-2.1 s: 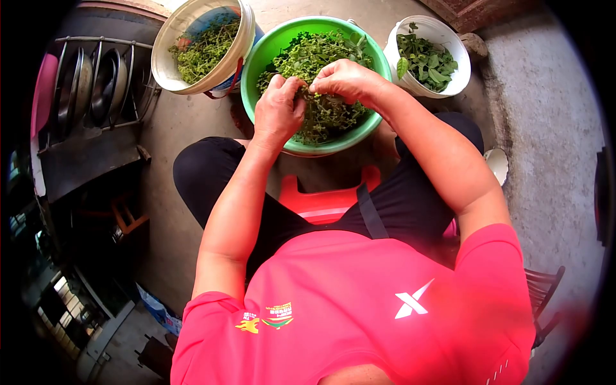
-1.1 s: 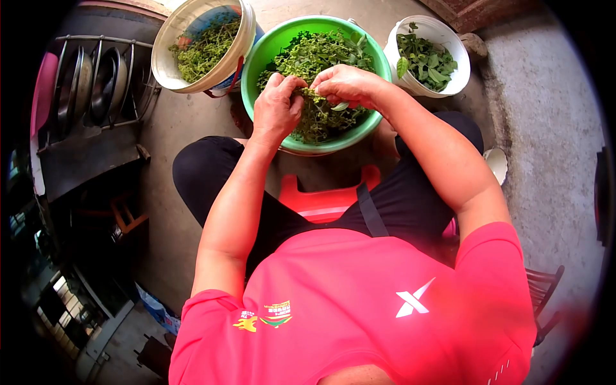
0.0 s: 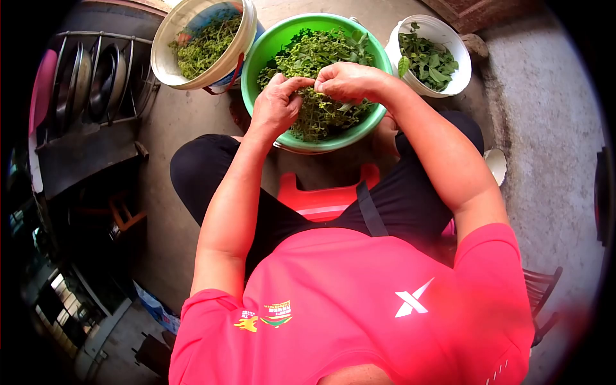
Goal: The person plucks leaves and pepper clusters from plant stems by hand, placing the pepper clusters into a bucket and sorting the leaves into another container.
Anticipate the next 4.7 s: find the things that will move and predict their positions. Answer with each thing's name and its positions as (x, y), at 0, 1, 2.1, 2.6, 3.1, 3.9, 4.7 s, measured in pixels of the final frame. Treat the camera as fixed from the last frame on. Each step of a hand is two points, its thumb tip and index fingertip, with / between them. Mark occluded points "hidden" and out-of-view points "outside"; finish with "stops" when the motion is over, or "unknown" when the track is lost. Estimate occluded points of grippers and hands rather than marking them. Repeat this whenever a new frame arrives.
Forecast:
large branching green pepper cluster: (310, 96) (312, 96) (302, 78) (305, 79) (310, 72) (314, 68) (324, 91)
small handful of green leaves: hidden hidden (355, 67) (348, 62) (317, 86) (315, 70) hidden
left hand: (297, 95)/(309, 85) (299, 88)/(299, 80) (264, 71)/(261, 66) (276, 72)/(277, 69) (314, 98)/(309, 90) (327, 96)/(327, 87) (307, 100)/(310, 95)
right hand: (319, 91)/(320, 94) (306, 79)/(316, 83) (343, 50)/(348, 56) (341, 56)/(354, 66) (311, 89)/(320, 83) (322, 86)/(330, 81) (345, 69)/(331, 43)

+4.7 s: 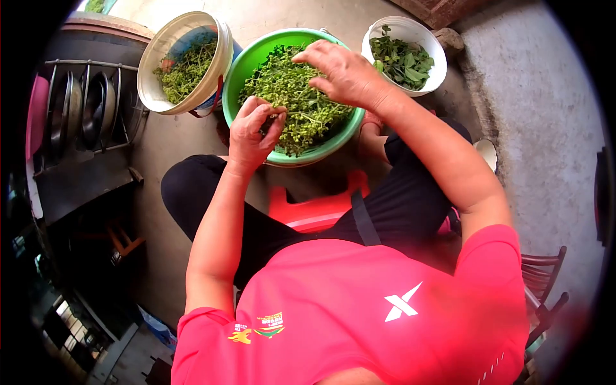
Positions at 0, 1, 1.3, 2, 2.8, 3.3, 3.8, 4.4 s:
large branching green pepper cluster: (296, 104) (257, 94) (258, 87) (258, 94) (177, 94) (138, 66) (157, 64) (180, 61)
left hand: (281, 115)/(283, 110) (208, 103)/(212, 95) (217, 98)/(218, 98) (203, 100)/(205, 98) (158, 105)/(169, 87) (121, 92)/(128, 72) (128, 77)/(137, 54) (142, 70)/(150, 61)
right hand: (315, 80)/(299, 57) (293, 76)/(292, 65) (306, 61)/(303, 53) (314, 65)/(315, 54) (306, 72)/(303, 66) (303, 72)/(300, 70) (275, 42)/(273, 38) (212, 30)/(215, 31)

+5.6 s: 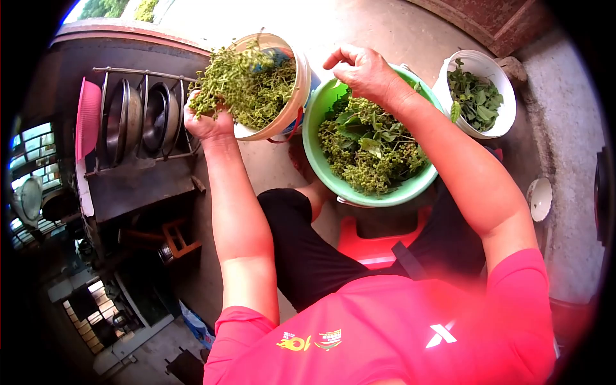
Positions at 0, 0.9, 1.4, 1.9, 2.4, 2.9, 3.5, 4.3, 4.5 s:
large branching green pepper cluster: (231, 79) (269, 98) (269, 98) (269, 98) hidden hidden hidden hidden hidden
leafy green pepper sprig: hidden (373, 139) (373, 139) (373, 138) (378, 125) (370, 139) (361, 137) (384, 109) (380, 118)
left hand: (191, 97)/(197, 86) (322, 114)/(323, 107) (367, 153)/(361, 149) (349, 127)/(349, 127) (352, 128)/(348, 124) (344, 143)/(339, 142) (328, 133)/(326, 132) (355, 136)/(353, 133) (362, 142)/(360, 139)
right hand: (335, 72)/(330, 70) (400, 50)/(394, 47) (393, 78)/(383, 77) (375, 132)/(379, 129) (383, 111)/(387, 114) (394, 97)/(390, 101) (394, 137)/(391, 131) (402, 128)/(406, 130) (399, 148)/(405, 142)

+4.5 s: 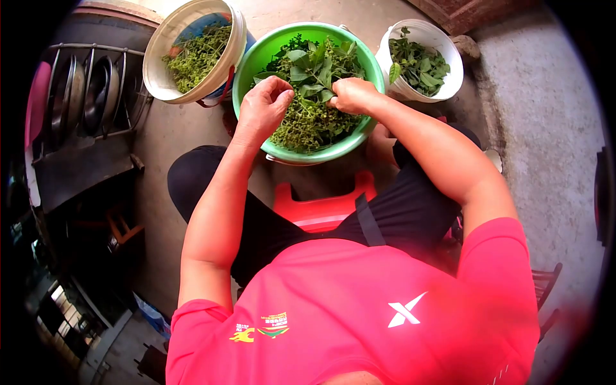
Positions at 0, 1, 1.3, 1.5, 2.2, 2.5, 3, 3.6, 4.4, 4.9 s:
leafy green pepper sprig: (312, 73) (286, 45) (271, 54) (292, 49) (416, 50) (416, 50) (416, 50) (416, 50) (416, 50) hidden
green pepper cluster on stem: hidden (276, 68) (260, 75) (252, 73) (279, 71) (274, 70) (257, 78) (272, 75) (262, 74) (267, 71)
bunch of green pepper leaves: hidden hidden hidden hidden hidden hidden (286, 48) (295, 24) (289, 46) (328, 18)
left hand: (290, 93)/(289, 91) (293, 77)/(295, 69) (282, 75)/(282, 66) (275, 75)/(275, 72) (283, 85)/(287, 81) (279, 84)/(278, 79) (284, 82)/(274, 84) (295, 88)/(286, 75) (279, 80)/(271, 76) (279, 78)/(272, 74)
right hand: (332, 103)/(339, 99) (308, 72)/(309, 88) (294, 83)/(295, 88) (329, 58)/(324, 64) (316, 65)/(317, 51) (303, 63)/(307, 64) (291, 65)/(292, 68) (308, 46)/(300, 45) (304, 53)/(298, 50) (336, 17)/(334, 23)

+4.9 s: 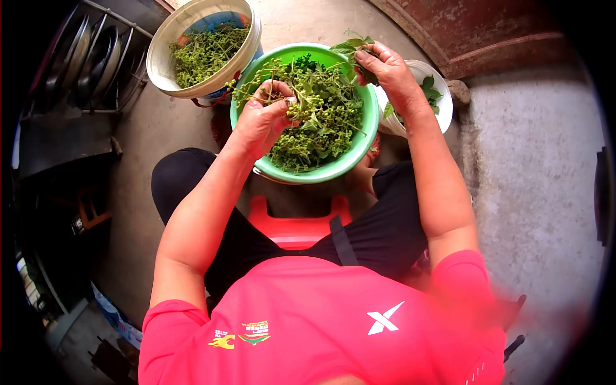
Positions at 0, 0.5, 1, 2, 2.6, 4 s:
green pepper cluster on stem: (281, 89) (271, 90) (284, 93) (190, 36) (211, 55) hidden
bunch of green pepper leaves: (356, 54) (406, 104) (406, 104) hidden hidden hidden
sprig of broad light-green leaves: hidden hidden hidden (286, 114) (307, 118) (339, 52)
left hand: (291, 98)/(285, 92) (290, 101)/(289, 97) (308, 111)/(305, 99) (193, 36)/(199, 31) (288, 114)/(292, 107) (285, 101)/(286, 104)
right hand: (358, 52)/(353, 55) (385, 77)/(385, 70) (315, 92)/(318, 98) (354, 53)/(347, 55) (330, 91)/(320, 92) (325, 75)/(322, 89)

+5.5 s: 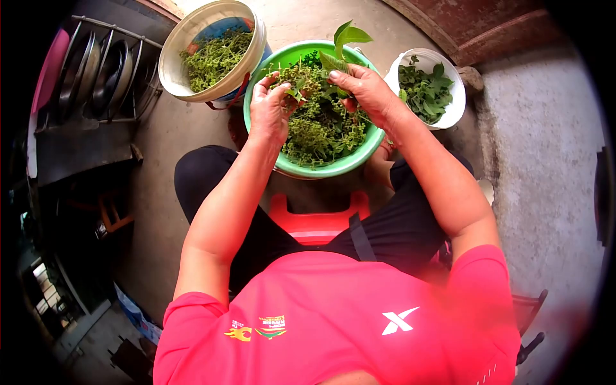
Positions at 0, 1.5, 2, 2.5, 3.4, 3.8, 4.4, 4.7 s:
sprig of broad light-green leaves: (343, 50) (413, 28) (422, 88) (431, 84) stops
small green pepper cluster: (298, 83) (236, 52) (225, 58) (225, 58) hidden hidden hidden hidden
dense green pepper cluster: hidden (306, 131) (306, 131) (306, 131) (303, 98) (278, 90) (270, 66) (283, 70)
left hand: (286, 85)/(277, 75) (233, 58)/(226, 50) (202, 51)/(196, 49) (313, 149)/(324, 103) (285, 113)/(288, 97) (223, 92)/(257, 65) (245, 65)/(262, 52) (269, 68)/(279, 59)
right hand: (332, 72)/(329, 79) (402, 52)/(399, 52) (413, 68)/(421, 59) (362, 74)/(363, 69) (344, 60)/(339, 56) (323, 47)/(301, 63) (290, 85)/(305, 69) (304, 92)/(312, 84)

